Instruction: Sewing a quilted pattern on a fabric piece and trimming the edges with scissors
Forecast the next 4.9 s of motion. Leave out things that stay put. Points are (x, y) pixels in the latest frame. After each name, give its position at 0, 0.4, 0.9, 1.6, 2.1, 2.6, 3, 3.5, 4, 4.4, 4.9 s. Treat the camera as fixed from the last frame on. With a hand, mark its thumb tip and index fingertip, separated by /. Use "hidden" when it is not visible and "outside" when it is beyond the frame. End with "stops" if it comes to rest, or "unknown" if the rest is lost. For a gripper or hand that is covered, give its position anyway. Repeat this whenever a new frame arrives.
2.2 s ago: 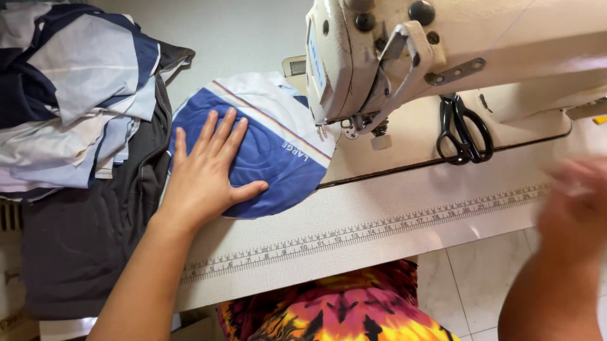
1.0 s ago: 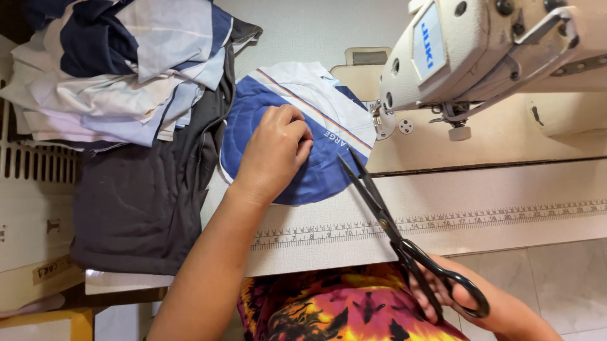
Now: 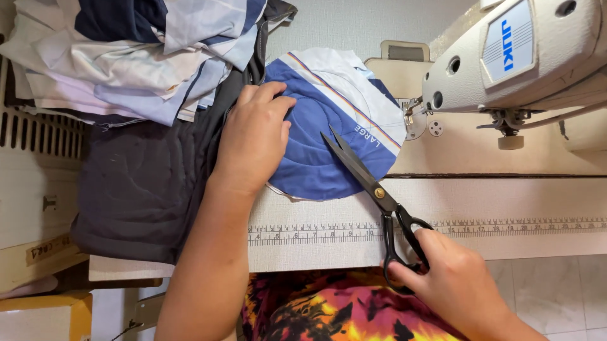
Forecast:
round blue and white quilted fabric piece: (327, 124) (327, 124) (320, 119) (277, 115) (278, 116) (282, 118) (283, 118) (271, 145) (267, 132) (286, 159) (291, 174)
black tailor scissors: (382, 197) (391, 199) (514, 241) (473, 269) (395, 207) (371, 196) (371, 195) (520, 227) (578, 157) (559, 146) (549, 121)
left hand: (286, 125)/(293, 102) (285, 125)/(293, 101) (352, 177)/(351, 124) (232, 97)/(249, 92) (230, 116)/(244, 107) (232, 117)/(248, 107) (233, 115)/(250, 102) (217, 111)/(244, 110) (250, 120)/(252, 66) (280, 233)/(325, 184) (318, 229)/(294, 185)
right hand: (396, 268)/(419, 249) (403, 265)/(424, 253) (508, 305)/(516, 290) (459, 307)/(445, 296) (376, 264)/(397, 238) (360, 249)/(382, 220) (365, 243)/(383, 215) (501, 264)/(504, 247) (526, 185)/(519, 183) (530, 180)/(542, 165) (523, 157)/(536, 146)

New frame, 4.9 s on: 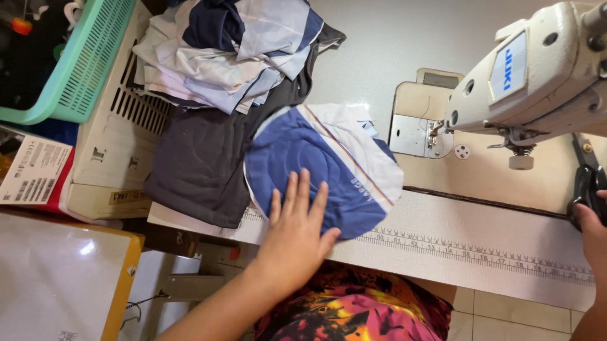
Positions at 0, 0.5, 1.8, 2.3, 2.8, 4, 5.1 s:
round blue and white quilted fabric piece: (322, 170) (334, 183) (359, 218) (359, 218) (359, 218) (359, 218) (311, 147)
black tailor scissors: (588, 154) (585, 151) (585, 151) (593, 153) (541, 283) (385, 210) (483, 218)
left hand: (337, 221)/(322, 178) (350, 198)/(343, 146) (284, 172)/(294, 152) (279, 161)/(286, 141) (300, 171)/(295, 171) (277, 155)/(282, 154) (324, 207)/(331, 207)

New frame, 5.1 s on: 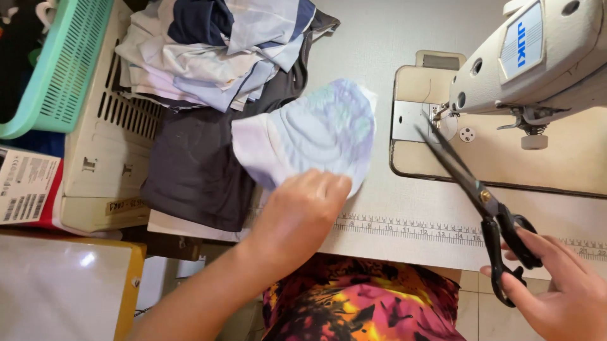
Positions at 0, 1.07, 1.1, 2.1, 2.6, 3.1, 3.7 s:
round blue and white quilted fabric piece: (308, 140) (314, 154) (314, 154) (314, 154) (312, 154) (335, 181) (378, 237)
black tailor scissors: (487, 201) (421, 233) (427, 234) (509, 258) (552, 200) (591, 147) outside
left hand: (326, 201)/(334, 201) (308, 219)/(317, 216) (304, 223)/(312, 222) (325, 258)/(328, 263) (344, 214)/(336, 199) (362, 238)/(362, 229) (372, 168)/(369, 169)
right hand: (508, 269)/(521, 231) (473, 279)/(471, 244) (477, 281)/(475, 246) (554, 322)/(567, 268) unknown

